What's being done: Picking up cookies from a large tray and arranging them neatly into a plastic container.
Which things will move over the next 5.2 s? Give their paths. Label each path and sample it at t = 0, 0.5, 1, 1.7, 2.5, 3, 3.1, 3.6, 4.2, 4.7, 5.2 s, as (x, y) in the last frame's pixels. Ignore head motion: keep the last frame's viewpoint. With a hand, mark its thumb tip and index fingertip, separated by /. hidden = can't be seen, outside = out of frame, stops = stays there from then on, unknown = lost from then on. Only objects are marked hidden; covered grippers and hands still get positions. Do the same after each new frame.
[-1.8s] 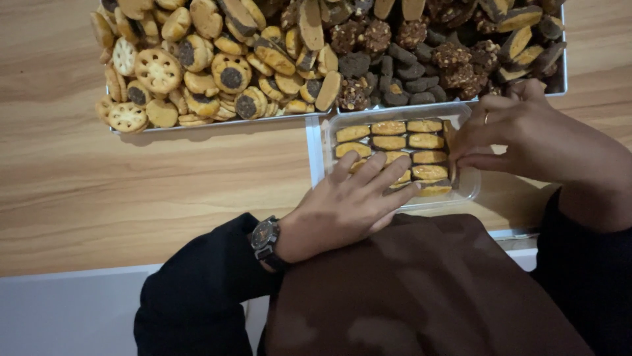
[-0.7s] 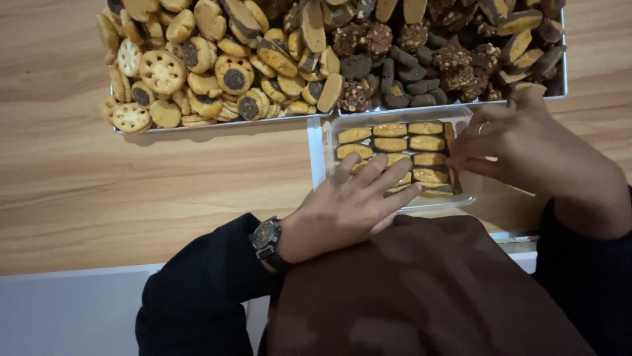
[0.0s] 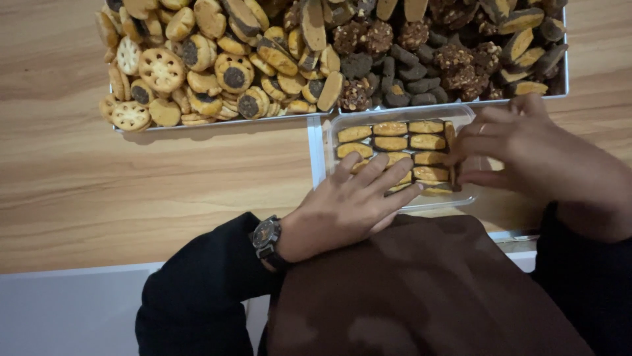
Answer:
oblong chocolate-edged cookie: (520, 20) (520, 20) (522, 17) (510, 37) (338, 137) (338, 138) (339, 138) (341, 138) (344, 138) (344, 138) (359, 136)
oblong chocolate-edged cookie: (329, 91) (329, 91) (329, 91) (329, 91) (329, 91) (329, 91) (328, 91) (329, 90) (325, 92) (366, 136) (404, 129)
left hand: (400, 206)/(418, 184) (409, 203)/(416, 179) (368, 157)/(377, 144) (331, 145)/(350, 139) (319, 129)/(334, 124) (331, 113)/(316, 89) (335, 115)/(311, 90) (329, 107)/(314, 94) (327, 103)/(311, 91) (355, 140)/(349, 130) (356, 143)/(370, 128)
right hand: (462, 172)/(450, 162) (530, 42)/(536, 16) (533, 42)/(526, 18) (514, 55)/(520, 39) (355, 131)/(349, 120) (350, 133)/(349, 127) (350, 136)/(352, 126) (351, 138)/(352, 128) (372, 123)/(371, 111) (368, 140)/(378, 116) (411, 133)/(428, 121)

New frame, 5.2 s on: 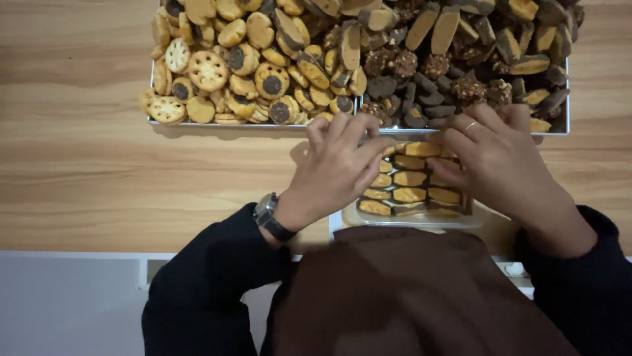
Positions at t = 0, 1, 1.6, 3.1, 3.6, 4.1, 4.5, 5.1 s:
oblong chocolate-edged cookie: (508, 45) (508, 45) (508, 45) (512, 47) (519, 63) (456, 147) (450, 146) (447, 145)
left hand: (378, 156)/(392, 144) (372, 159)/(386, 149) (377, 162)/(385, 146) (379, 168)/(402, 161) stops
right hand: (428, 154)/(445, 143) (414, 155)/(424, 144) (516, 74)/(512, 74) (504, 65)/(529, 50) (514, 85)/(530, 64) (464, 162)/(460, 142) (456, 153)/(464, 144) (461, 147)/(459, 139)

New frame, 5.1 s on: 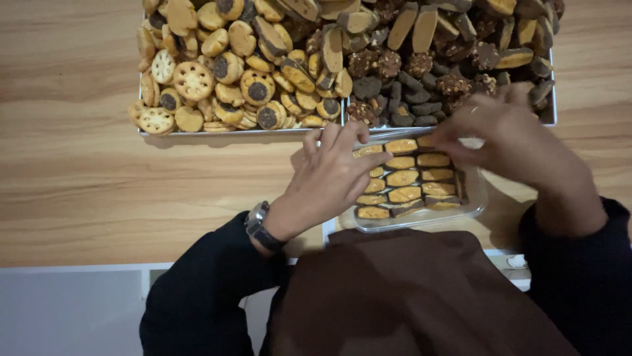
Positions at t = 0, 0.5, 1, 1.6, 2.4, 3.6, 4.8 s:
oblong chocolate-edged cookie: (513, 58) (513, 58) (518, 55) (515, 57) (391, 167) (361, 169) (362, 169)
left hand: (364, 170)/(389, 158) (362, 158)/(383, 147) (359, 154)/(379, 145) (368, 156)/(382, 146) (347, 140)/(364, 127) (349, 140)/(360, 133) (354, 57)/(323, 16)
right hand: (449, 143)/(446, 134) (531, 66)/(536, 41) (533, 54)/(533, 50) (525, 60)/(526, 49) (398, 169)/(395, 152) (377, 176)/(378, 166) (377, 177)/(376, 166)

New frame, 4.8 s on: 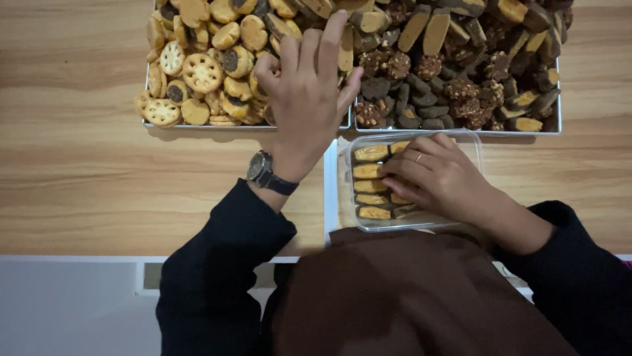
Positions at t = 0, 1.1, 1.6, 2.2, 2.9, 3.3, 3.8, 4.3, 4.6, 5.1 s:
oblong chocolate-edged cookie: (346, 47) (397, 127) (410, 147) (403, 164) (402, 164) (405, 162) stops
left hand: (364, 60)/(336, 17) (391, 133)/(385, 121) (400, 150)/(390, 132) (381, 181)/(383, 147) (380, 183)/(387, 157) (382, 171)/(381, 164) (390, 179)/(382, 165) (392, 176)/(380, 168) (393, 179)/(381, 167) (384, 171)/(384, 170)
right hand: (381, 180)/(382, 169) (408, 151)/(428, 134) (414, 148)/(417, 137) (411, 171)/(415, 158) (410, 172)/(409, 159) (408, 174)/(412, 159) (411, 150)/(420, 146) (422, 128)/(425, 122) (458, 95)/(458, 83) (503, 62)/(512, 38)

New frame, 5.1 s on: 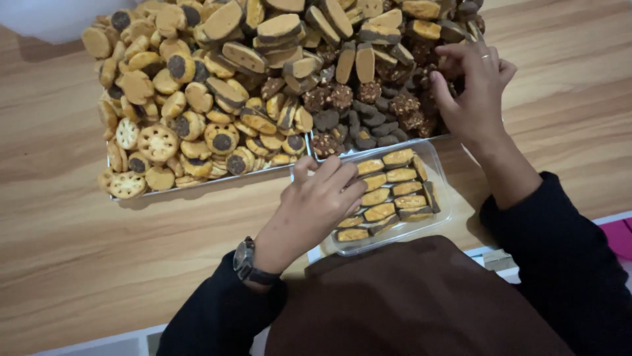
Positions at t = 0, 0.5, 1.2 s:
left hand: (354, 195)/(352, 196) (347, 184)/(350, 197) (341, 185)/(346, 201)

